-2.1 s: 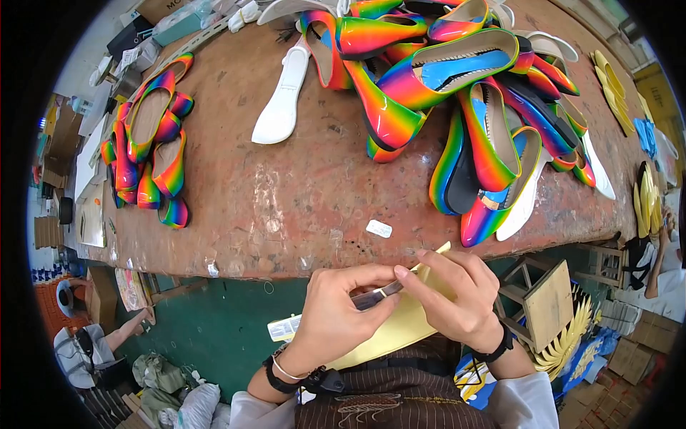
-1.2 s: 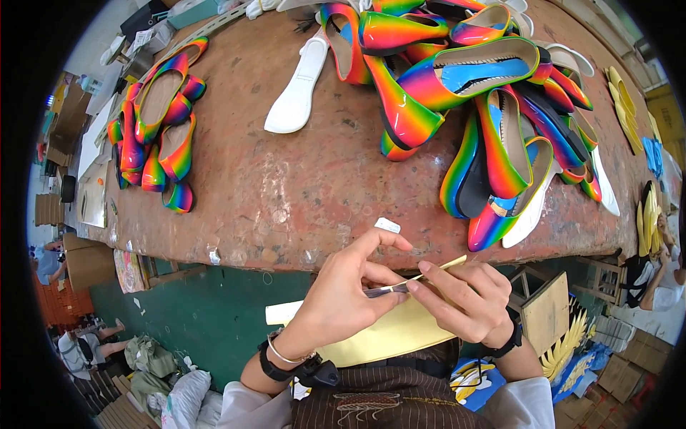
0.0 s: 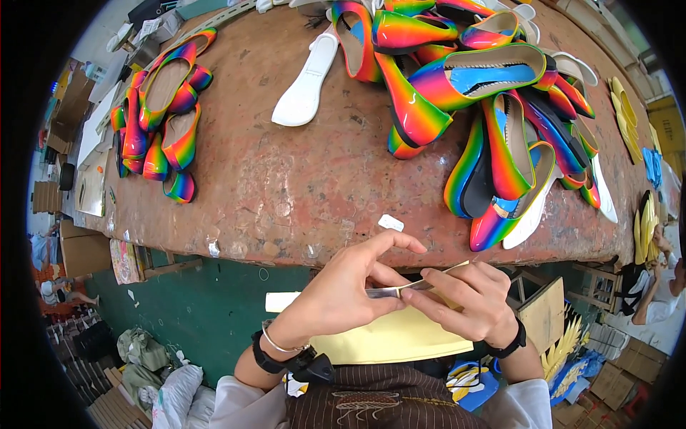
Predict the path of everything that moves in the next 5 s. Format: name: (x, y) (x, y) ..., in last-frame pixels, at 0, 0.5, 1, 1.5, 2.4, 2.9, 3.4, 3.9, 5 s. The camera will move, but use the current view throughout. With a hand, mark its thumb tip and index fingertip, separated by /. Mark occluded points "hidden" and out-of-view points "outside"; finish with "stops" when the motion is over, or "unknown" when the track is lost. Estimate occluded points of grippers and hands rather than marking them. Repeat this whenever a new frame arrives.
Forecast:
yellow sticker backing sheet: (386, 337) (394, 314) (386, 322) (383, 317) (404, 190) (390, 219) (406, 274) (406, 298) (388, 306)
left hand: (402, 304)/(417, 251) (391, 289)/(390, 276) (397, 283)/(398, 277) (389, 283)/(396, 266) (404, 274)/(372, 221) (386, 279)/(392, 249) (406, 291)/(413, 271) (406, 292)/(406, 286) (394, 275)/(389, 275)
right hand: (427, 302)/(409, 290) (424, 287)/(411, 267) (425, 292)/(414, 267) (420, 281)/(411, 262) (399, 252)/(409, 237) (417, 276)/(414, 266) (447, 288)/(447, 268) (452, 289)/(457, 281) (432, 279)/(430, 256)

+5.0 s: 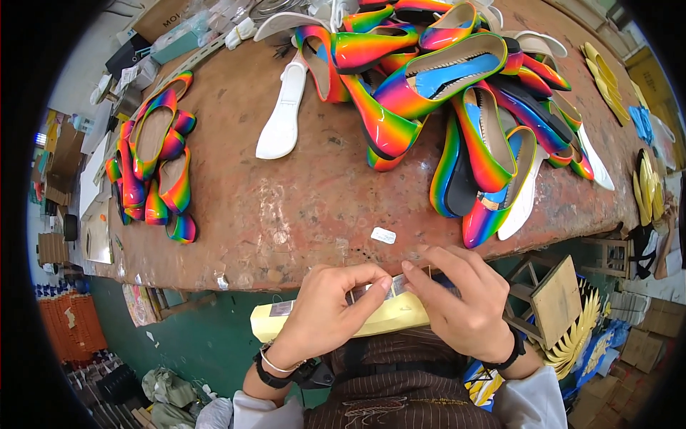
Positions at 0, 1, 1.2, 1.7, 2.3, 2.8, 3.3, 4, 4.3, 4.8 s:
yellow sticker backing sheet: (381, 315) (361, 326) (367, 299) (359, 304) (358, 280) (355, 148) stops
rainbow flat shoe: (485, 137) (485, 137) (485, 137) (485, 137) (485, 137) (489, 127) (384, 193) (216, 143) (247, 118) (247, 118)
rainbow flat shoe: (382, 121) (382, 121) (382, 121) (382, 121) (382, 121) (382, 121) (382, 121) (382, 121) (382, 121) (320, 90)
small silver sticker: hidden (419, 286) (400, 240) (400, 241) (380, 236) (429, 206) (503, 159) hidden hidden hidden
left hand: (385, 285)/(382, 285) (386, 281)/(383, 286) (389, 265)/(366, 279) (390, 292)/(392, 268) (361, 267)/(363, 253) (504, 215)/(511, 167) (257, 233)/(296, 204) (203, 212)/(191, 207) (388, 164)/(389, 126) (236, 87)/(265, 84)
right hand: (422, 284)/(414, 263) (424, 300)/(416, 285) (411, 285)/(404, 249) (410, 278)/(398, 249) (394, 276)/(385, 243) (530, 246)/(574, 214) (471, 242)/(527, 159) (492, 210)/(509, 194) (510, 235)/(521, 219) (518, 235)/(533, 196)

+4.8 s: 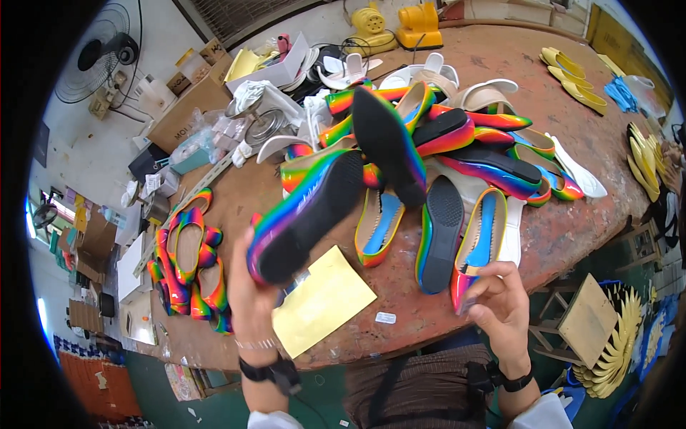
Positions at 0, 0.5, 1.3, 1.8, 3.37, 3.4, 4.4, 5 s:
yellow sticker backing sheet: (322, 301) (322, 301) (317, 304) (360, 351) (387, 325) (387, 324) (360, 325) (369, 336)
rainbow flat shoe: (307, 217) (352, 304) (246, 243) (270, 248) stops
rainbow flat shoe: (438, 234) (438, 234) (438, 234) (438, 234) (438, 234) (438, 234) (438, 234) (437, 248)
small silver sticker: hidden hidden hidden (376, 316) (344, 315) (342, 315) hidden hidden
left hand: (245, 229)/(266, 221) (274, 352)/(297, 334) (289, 285)/(283, 267) (374, 338)/(369, 331) (349, 340)/(355, 323) (347, 340)/(353, 322) (335, 307)/(341, 276) (436, 292)/(418, 248)
right hand: (469, 304)/(484, 264) (363, 352)/(360, 321) (359, 300)/(364, 281) (392, 326)/(376, 305) (369, 338)/(352, 316) (368, 339)/(350, 316) (371, 325)/(384, 289) (482, 280)/(495, 224)

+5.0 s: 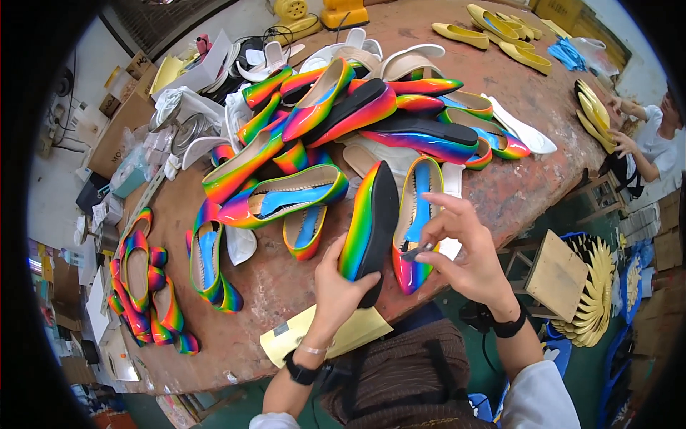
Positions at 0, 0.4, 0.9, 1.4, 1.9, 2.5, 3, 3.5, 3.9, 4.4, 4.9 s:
yellow sticker backing sheet: (322, 335) (322, 335) (322, 335) (322, 335) (322, 335) (322, 335) (326, 334) (347, 324) (356, 313) (359, 305) (478, 193)
rainbow flat shoe: (370, 231) (350, 275) (176, 230) (238, 260) stops
rainbow flat shoe: (416, 223) (416, 223) (416, 225) (403, 339) (325, 301) (315, 322) (194, 255) stops
small silver sticker: hidden (331, 262) (359, 259) (383, 256) hidden hidden hidden hidden hidden hidden hidden
small silver sticker: hidden hidden hidden hidden hidden hidden (295, 329) (325, 312) (317, 318) (339, 265) hidden
left hand: (379, 276)/(352, 233) (356, 352)/(326, 293) (190, 290)/(163, 257) (333, 333)/(342, 318) (298, 334)/(314, 327) (300, 359)/(305, 348) (225, 277)/(201, 260) (318, 325)/(319, 321) (311, 317)/(316, 317) (304, 291)/(309, 291) (321, 254)/(313, 245)
right hand: (420, 259)/(422, 196) (365, 308)/(339, 256) (428, 236)/(452, 204) (405, 311)/(391, 256) (374, 349)/(370, 334) (356, 305)/(377, 270) (308, 326)/(304, 316) (342, 322)/(323, 309) (332, 327)/(327, 312) (352, 309)/(345, 268) (502, 189)/(537, 175)

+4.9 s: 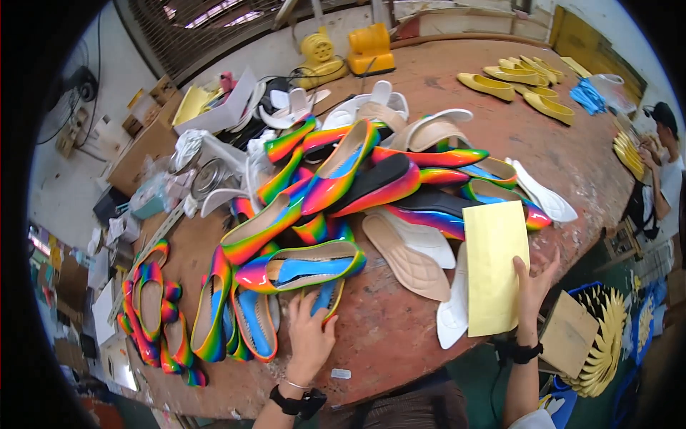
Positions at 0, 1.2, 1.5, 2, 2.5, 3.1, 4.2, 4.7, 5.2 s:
yellow sticker backing sheet: (495, 268) (472, 353) (444, 419) (424, 410) (442, 388) (509, 372) stops
rainbow flat shoe with pink trim: (429, 212) (451, 256) (430, 320) (329, 373) (351, 397) (327, 365) (290, 313) (290, 319) (290, 319)
rainbow flat shoe with yellow trim: (324, 298) (372, 282) stops
beige insole with white underside: hidden hidden hidden hidden hidden hidden hidden (264, 189) (275, 210)
left hand: (334, 320)/(327, 310) (400, 352)/(394, 322) (401, 357)/(396, 322) (317, 401)/(348, 404) (318, 409)/(333, 399) (297, 378)/(295, 357) (279, 352)/(269, 343) (254, 186)/(255, 191) (252, 202)/(246, 184)
right hand: (519, 262)/(556, 246) (491, 273)/(514, 237) (462, 367)/(485, 322) (355, 419)/(360, 408) (405, 367)/(425, 353) (534, 336)/(538, 335) (500, 248)/(510, 247) (521, 263)/(521, 264) (477, 283)/(478, 265)

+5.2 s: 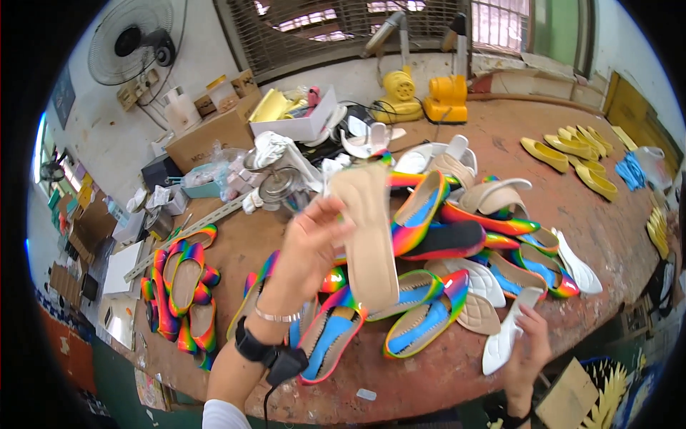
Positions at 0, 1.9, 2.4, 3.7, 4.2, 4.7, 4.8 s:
rainbow flat shoe with yellow trim: (427, 317) (373, 395) (374, 395) (403, 375) stops
beige insole with white underside: (367, 236) (417, 405) (388, 401) (397, 399) (402, 394) (399, 398) (395, 412)
left hand: (347, 223)/(342, 204) outside/(303, 391) outside/(303, 390) outside/(402, 411) outside/(399, 422) stops
right hand: (514, 333)/(519, 318) outside/(376, 413) (350, 419)/(344, 407) (400, 403)/(403, 389) (402, 407)/(400, 383) (405, 416)/(401, 389) outside/(388, 413)

